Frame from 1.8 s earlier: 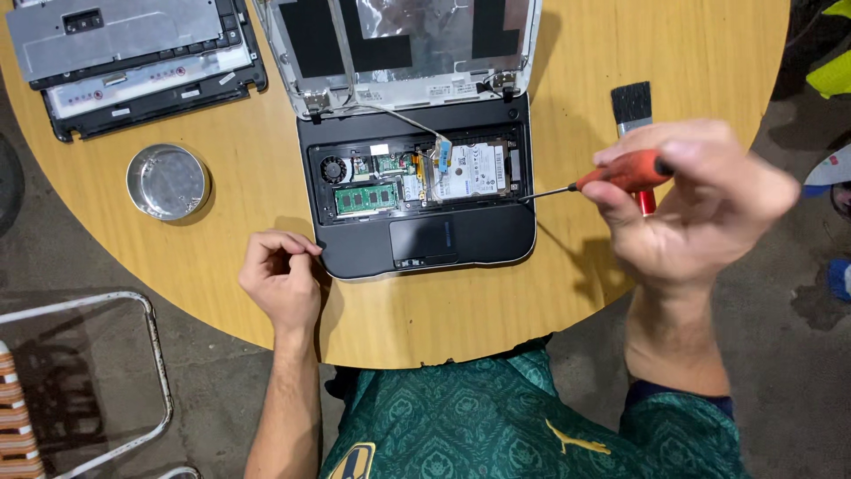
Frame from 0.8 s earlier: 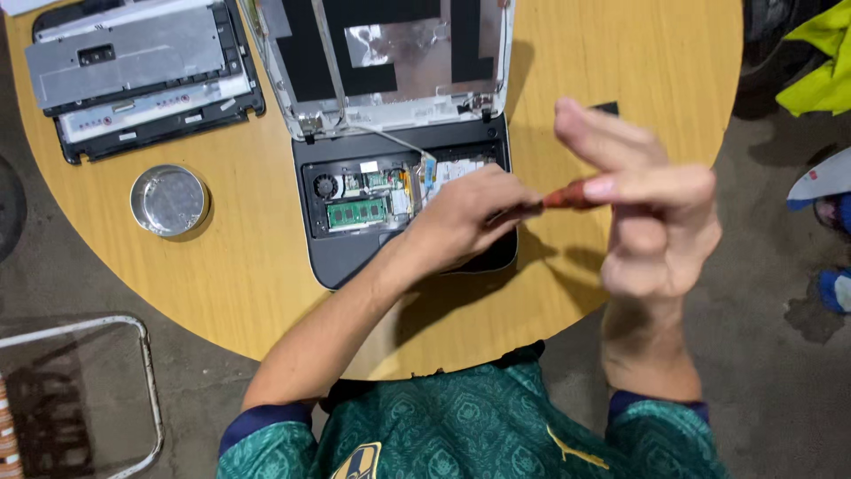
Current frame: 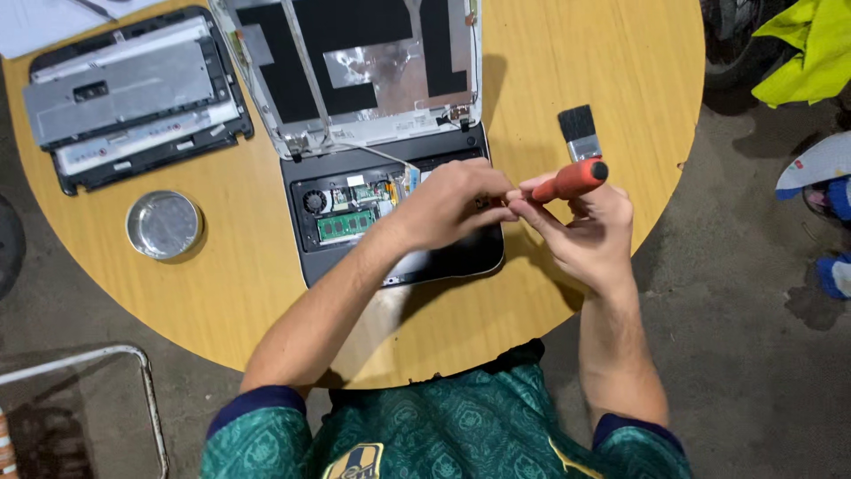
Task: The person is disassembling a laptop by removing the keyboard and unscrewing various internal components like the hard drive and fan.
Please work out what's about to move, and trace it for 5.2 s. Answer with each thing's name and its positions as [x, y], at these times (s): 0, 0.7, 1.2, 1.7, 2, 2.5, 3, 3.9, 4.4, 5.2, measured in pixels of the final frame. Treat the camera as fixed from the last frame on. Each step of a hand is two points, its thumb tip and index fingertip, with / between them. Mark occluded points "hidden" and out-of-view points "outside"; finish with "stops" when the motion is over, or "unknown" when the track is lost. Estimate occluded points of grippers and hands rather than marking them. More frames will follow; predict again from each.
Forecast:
red-handled screwdriver: [561, 185] [544, 187] [570, 197] [567, 190] [632, 150] [604, 152] [534, 151] [407, 169] [473, 163] [586, 90]
tiny laptop screw: hidden hidden hidden hidden hidden [469, 232] [373, 242] [150, 247] hidden hidden
left hand: [513, 214]/[503, 211] [504, 216]/[494, 209] [512, 217]/[503, 202] [510, 224]/[500, 207] [490, 236]/[481, 199] [467, 243]/[466, 227] [371, 250]/[367, 240] [151, 248]/[147, 243] [190, 246]/[134, 227] [311, 214]/[304, 202]
right hand: [508, 203]/[526, 198] [505, 203]/[502, 197] [505, 210]/[520, 202] [504, 208]/[517, 194] [571, 177]/[559, 166] [578, 172]/[567, 160] [510, 177]/[502, 166] [391, 199]/[386, 194] [448, 189]/[445, 182] [540, 114]/[533, 106]

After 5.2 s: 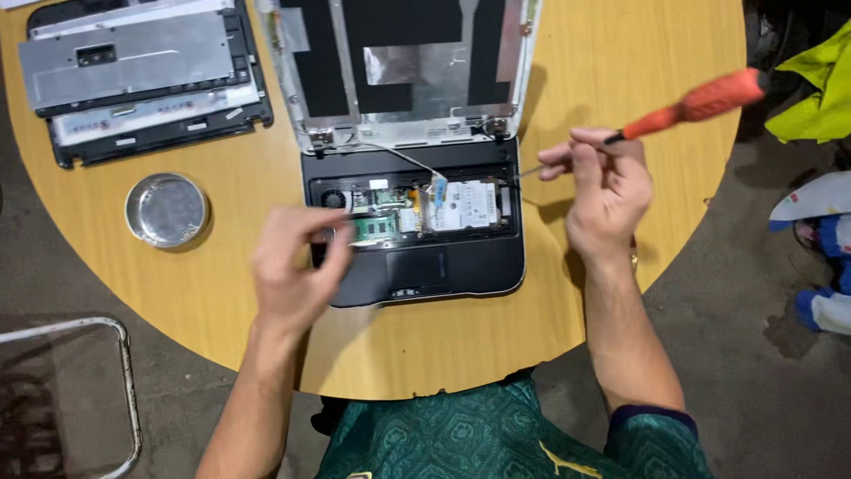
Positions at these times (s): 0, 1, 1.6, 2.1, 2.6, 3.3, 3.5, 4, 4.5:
red-handled screwdriver: [638, 128] [611, 99] [594, 109] [564, 125] [557, 112] [560, 135] [552, 129] [572, 118] [587, 105]
left hand: [330, 220]/[326, 210] [596, 105]/[618, 72] [590, 119]/[616, 79] [563, 140]/[559, 125] [553, 149]/[544, 141] [554, 159]/[532, 146] [552, 159]/[532, 146] [561, 150]/[557, 142] [568, 151]/[551, 130]
right hand: [586, 145]/[578, 136] [557, 143]/[558, 130] [551, 157]/[546, 141] [530, 159]/[527, 154] [511, 166]/[531, 147] [515, 157]/[524, 166] [526, 152]/[529, 164] [529, 158]/[538, 156] [539, 143]/[538, 148]

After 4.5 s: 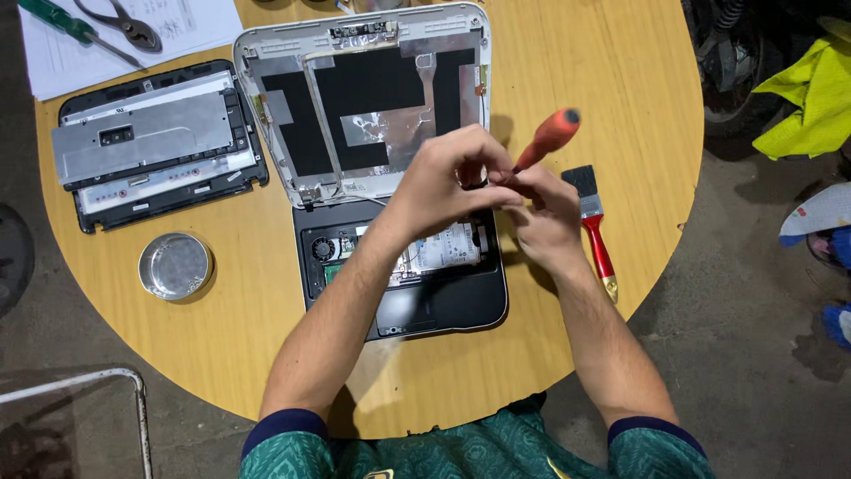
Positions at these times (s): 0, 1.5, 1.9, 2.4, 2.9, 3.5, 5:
red-handled screwdriver: [537, 149] [535, 126] [536, 191] [545, 201] [547, 128] [583, 128] [435, 141]
tiny laptop screw: hidden hidden [147, 299] [169, 284] hidden hidden hidden
left hand: [520, 192]/[501, 175] [279, 291]/[276, 292] [142, 304]/[130, 302] [170, 287]/[158, 291] [221, 301]/[220, 300] [386, 230]/[405, 216] [344, 202]/[363, 205]
right hand: [503, 183]/[503, 188] [515, 160]/[516, 156] [530, 159]/[523, 153] [542, 163]/[545, 198] [527, 155]/[530, 154] [536, 163]/[534, 151] [403, 182]/[399, 173]

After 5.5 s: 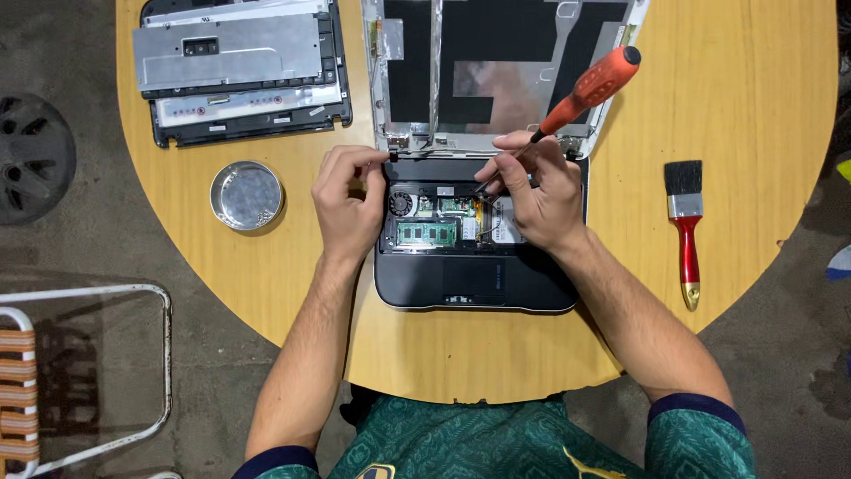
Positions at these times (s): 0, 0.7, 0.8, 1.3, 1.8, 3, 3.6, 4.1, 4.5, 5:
red-handled screwdriver: [556, 120] [525, 127] [522, 133] [511, 134] [490, 155] [491, 163] [493, 156] [468, 164] stops
left hand: [376, 165]/[390, 159] [374, 166]/[387, 159] [381, 170]/[394, 162] [392, 173]/[402, 167] [479, 181]/[496, 146] [482, 188]/[487, 182] [486, 193]/[464, 188] [479, 190]/[453, 188] [470, 196]/[463, 195] [473, 198]/[456, 189]
right hand: [501, 156]/[496, 143] [472, 169]/[463, 153] [475, 169]/[465, 153] [466, 173]/[458, 158] [464, 187]/[465, 183] [530, 148]/[506, 139] [479, 185]/[509, 155] [455, 192]/[462, 132] [458, 189]/[466, 171] [454, 200]/[470, 185]

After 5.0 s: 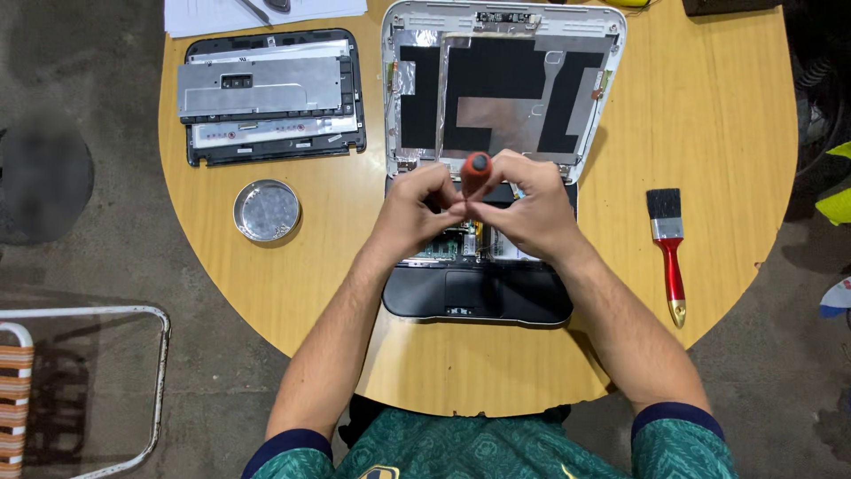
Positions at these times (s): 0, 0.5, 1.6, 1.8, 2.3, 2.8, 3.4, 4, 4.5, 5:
red-handled screwdriver: [473, 178] [484, 171] [556, 135] [553, 134] [522, 162] [522, 162] [509, 136] [424, 131] [403, 132] [385, 151]
left hand: [472, 213]/[457, 204] [472, 208]/[460, 206] [449, 225]/[449, 213] [442, 222]/[442, 217] [268, 223]/[262, 226] [259, 225]/[257, 231] [361, 260]/[355, 251] [378, 270]/[377, 263] [373, 152]/[376, 98] [399, 160]/[363, 162]
right hand: [455, 210]/[469, 196] [470, 195]/[460, 194] [509, 169]/[506, 156] [509, 170]/[508, 156] [496, 196]/[496, 185] [497, 195]/[497, 180] [469, 167]/[464, 164] [399, 159]/[397, 151] [408, 177]/[407, 170] [393, 191]/[390, 177]

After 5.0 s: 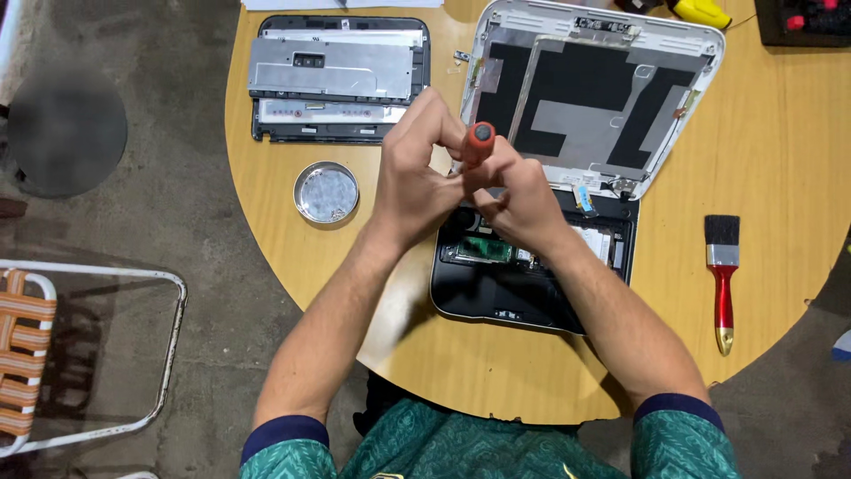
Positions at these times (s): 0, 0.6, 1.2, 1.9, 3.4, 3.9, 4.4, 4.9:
red-handled screwdriver: [476, 148] [486, 148] [485, 134] [482, 150] [489, 142] [476, 126] [476, 140] [554, 76]
left hand: [507, 159]/[467, 157] [495, 164]/[495, 147] [495, 133]/[453, 162] [494, 166]/[473, 163] [469, 188]/[459, 185] [464, 186]/[467, 181] [476, 190]/[459, 182] [453, 211]/[458, 191]
right hand: [466, 188]/[465, 174] [467, 179]/[465, 183] [463, 147]/[506, 127] [484, 116]/[513, 120] [460, 181]/[468, 164] [470, 169]/[463, 158] [465, 175]/[465, 174] [523, 117]/[501, 120]

